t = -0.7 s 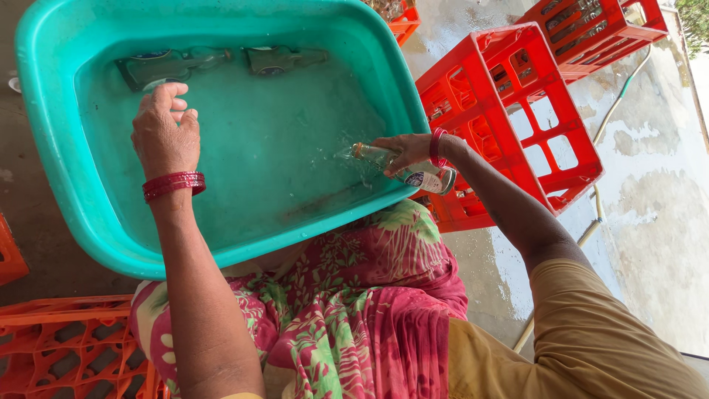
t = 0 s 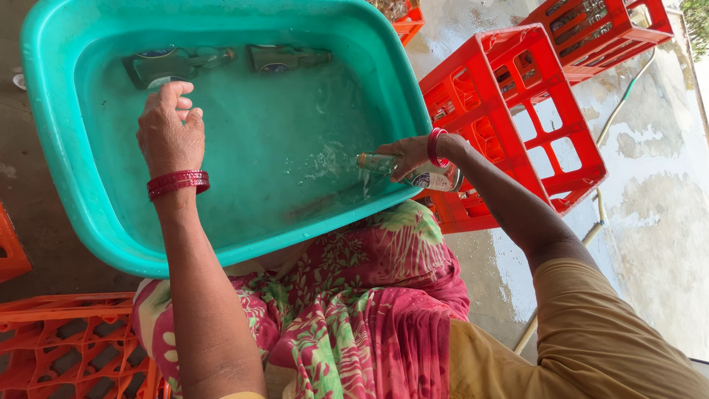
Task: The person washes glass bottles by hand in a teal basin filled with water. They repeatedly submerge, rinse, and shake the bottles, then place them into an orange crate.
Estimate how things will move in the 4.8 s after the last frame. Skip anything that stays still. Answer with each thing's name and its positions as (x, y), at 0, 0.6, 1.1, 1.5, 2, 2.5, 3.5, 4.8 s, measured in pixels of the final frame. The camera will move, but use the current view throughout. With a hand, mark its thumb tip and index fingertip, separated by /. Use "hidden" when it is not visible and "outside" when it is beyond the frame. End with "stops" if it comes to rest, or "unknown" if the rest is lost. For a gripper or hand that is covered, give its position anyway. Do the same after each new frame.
clear glass bottle with label: (412, 171) (410, 156) (364, 115) (313, 28) (285, 2) (282, 40) (319, 147) (316, 151)
left hand: (196, 114)/(189, 90) (207, 112)/(202, 89) (203, 104)/(195, 81) (200, 98)/(193, 76) (206, 98)/(197, 73) (205, 101)/(198, 79) (198, 115)/(190, 92) (193, 128)/(187, 105)
right hand: (395, 182)/(375, 152) (398, 169)/(369, 145) (360, 134)/(322, 104) (305, 22)/outside outside (259, 23)/outside (311, 157)/(293, 124) (309, 162)/(294, 133)

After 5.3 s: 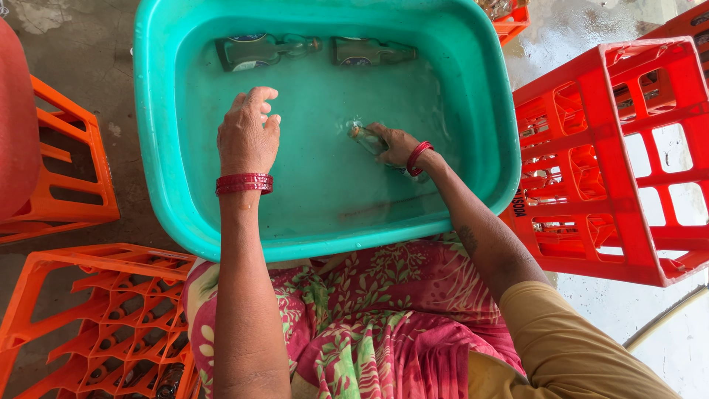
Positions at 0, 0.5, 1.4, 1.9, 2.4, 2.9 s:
clear glass bottle with label: (387, 150) (383, 150) (389, 149) (386, 152) (387, 149) (337, 62)
right hand: (378, 160)/(369, 129) (377, 162)/(367, 130) (378, 158)/(370, 127) (379, 161)/(371, 129) (377, 163)/(372, 126) (316, 51)/outside

